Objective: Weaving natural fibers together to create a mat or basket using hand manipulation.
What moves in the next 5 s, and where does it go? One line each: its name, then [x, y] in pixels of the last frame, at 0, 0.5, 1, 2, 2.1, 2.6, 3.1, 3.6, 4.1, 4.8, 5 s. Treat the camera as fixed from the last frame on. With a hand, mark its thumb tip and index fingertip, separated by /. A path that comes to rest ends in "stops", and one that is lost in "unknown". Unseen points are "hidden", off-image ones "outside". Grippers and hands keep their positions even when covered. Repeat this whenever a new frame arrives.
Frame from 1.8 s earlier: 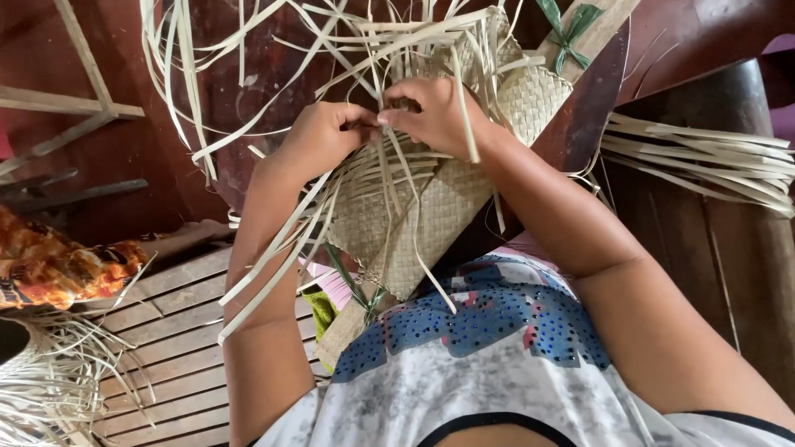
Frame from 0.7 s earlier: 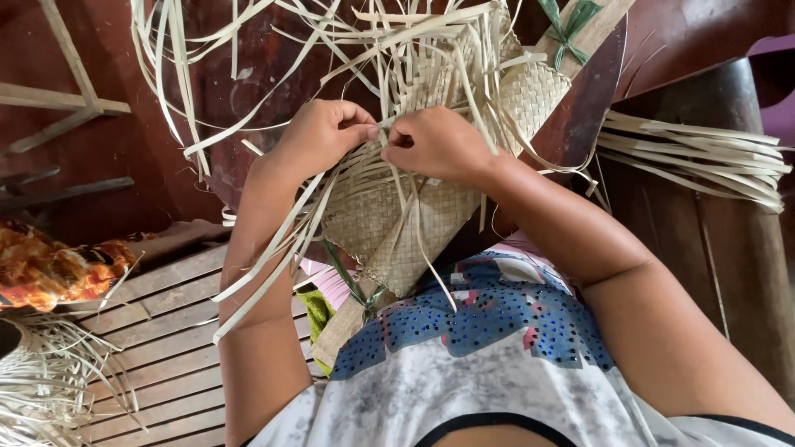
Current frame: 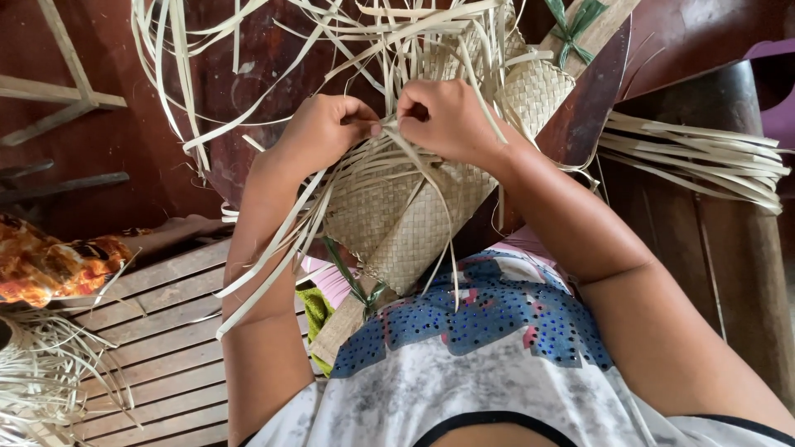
right hand: [411, 115]/[404, 122] [398, 115]/[398, 126] [396, 111]/[397, 111] [404, 110]/[407, 110] [403, 108]/[406, 112] [416, 105]/[410, 120] [483, 119]/[459, 131] [399, 104]/[394, 120] [400, 101]/[406, 117] [404, 143]/[394, 137] [448, 300]/[446, 306]

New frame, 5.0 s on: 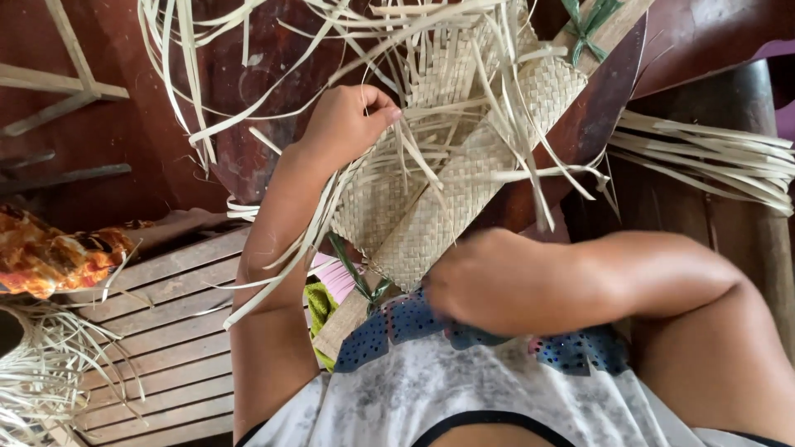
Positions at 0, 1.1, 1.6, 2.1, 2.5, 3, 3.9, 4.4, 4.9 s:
left hand: [391, 120]/[393, 121] [398, 114]/[405, 112] stops
right hand: [457, 296]/[455, 301] [410, 110]/[421, 122] [425, 89]/[408, 100] [412, 101]/[409, 105] [408, 143]/[416, 137] [410, 338]/[415, 336] [408, 84]/[420, 89] [412, 90]/[403, 78] [410, 82]/[425, 102]

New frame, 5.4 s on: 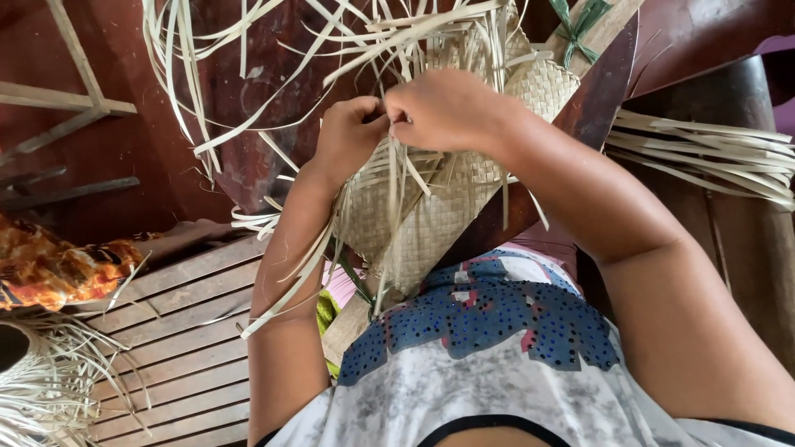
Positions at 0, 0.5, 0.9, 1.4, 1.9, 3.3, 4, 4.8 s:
left hand: [386, 119]/[371, 136] [394, 123]/[396, 124] [391, 127]/[387, 121] [379, 116]/[391, 118] [369, 117]/[389, 112] [381, 116]/[390, 122] [398, 118]/[390, 123] [397, 120]/[393, 121]
right hand: [397, 127]/[408, 135] [329, 274]/[338, 286] [315, 276]/[287, 276] [392, 109]/[383, 97] [401, 96]/[393, 92] [399, 109]/[405, 113] [402, 102]/[405, 106] [395, 82]/[394, 82]

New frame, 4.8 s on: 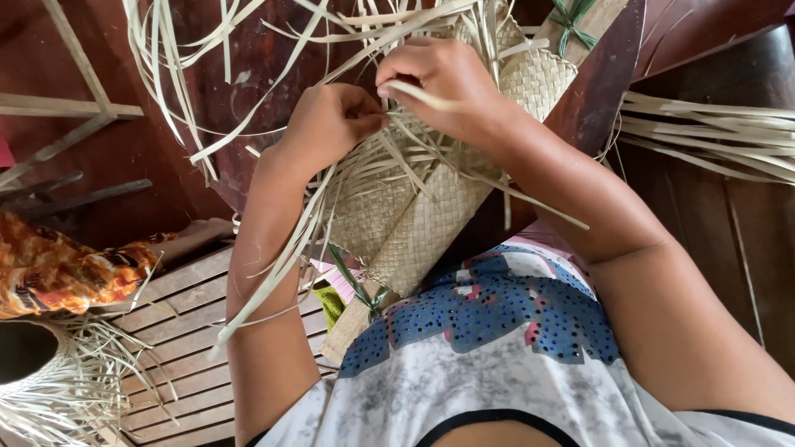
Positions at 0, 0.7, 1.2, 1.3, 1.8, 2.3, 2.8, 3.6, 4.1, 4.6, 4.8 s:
left hand: [390, 121]/[386, 122] [383, 120]/[388, 118] [388, 114]/[387, 125] [388, 113]/[386, 122] [390, 114]/[394, 111] [396, 119]/[396, 122] [387, 110]/[389, 115] [386, 113]/[385, 113] [382, 115]/[377, 123] [390, 102]/[381, 116] [387, 106]/[388, 115]
right hand: [382, 84]/[381, 85] [422, 98]/[407, 109] [622, 15]/[662, 23] [535, 48]/[504, 66] [395, 98]/[393, 92] [401, 126]/[397, 126] [407, 136]/[418, 124] [410, 63]/[405, 78] [365, 30]/[340, 48] [401, 97]/[396, 97] [403, 91]/[396, 94]

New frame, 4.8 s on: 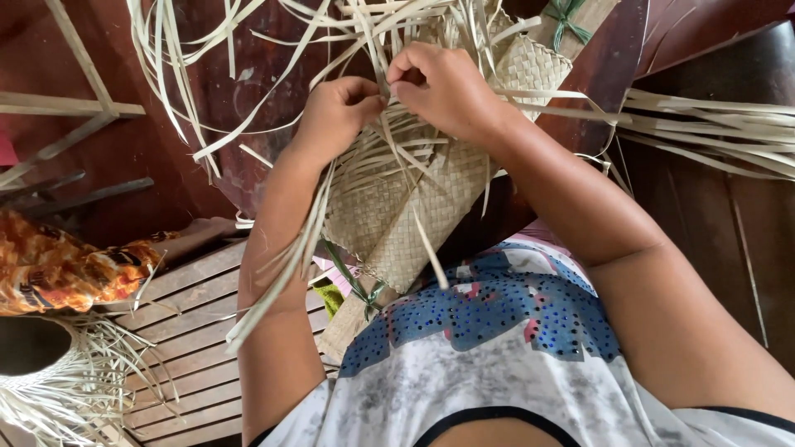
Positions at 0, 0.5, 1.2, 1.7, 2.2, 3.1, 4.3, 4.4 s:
partly woven straw mat with loose strip ends: [429, 149] [428, 149] [427, 149] [423, 150] [416, 152] [428, 153] [429, 163] [426, 166]
left hand: [383, 101]/[385, 110] [383, 102]/[386, 102] [387, 99]/[378, 115] [388, 121]/[378, 116] [221, 274]/[215, 234] [398, 105]/[386, 97] [397, 104]/[401, 98] [398, 120]/[397, 106]
right hand: [398, 84]/[391, 87] [385, 86]/[390, 87] [390, 182]/[402, 201] [383, 81]/[377, 89] [378, 98]/[372, 99] [401, 118]/[394, 85] [399, 109]/[400, 101] [380, 136]/[376, 136]

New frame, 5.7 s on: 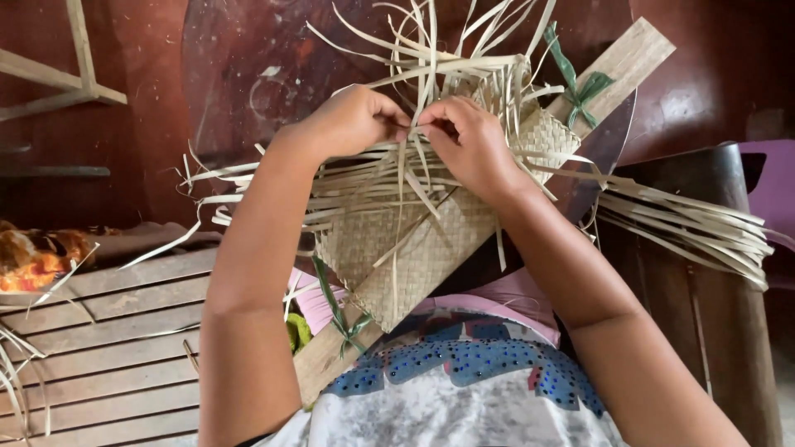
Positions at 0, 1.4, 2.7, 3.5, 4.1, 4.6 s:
left hand: [406, 141]/[410, 136] [404, 150]/[404, 149] [407, 140]/[402, 154] [412, 138]/[401, 151] [413, 136]/[401, 155] [408, 137]/[405, 146]
right hand: [426, 128]/[422, 119] [436, 140]/[428, 138] [583, 81]/[592, 74] [425, 117]/[423, 118] [421, 116]/[421, 116] [415, 117]/[417, 115]

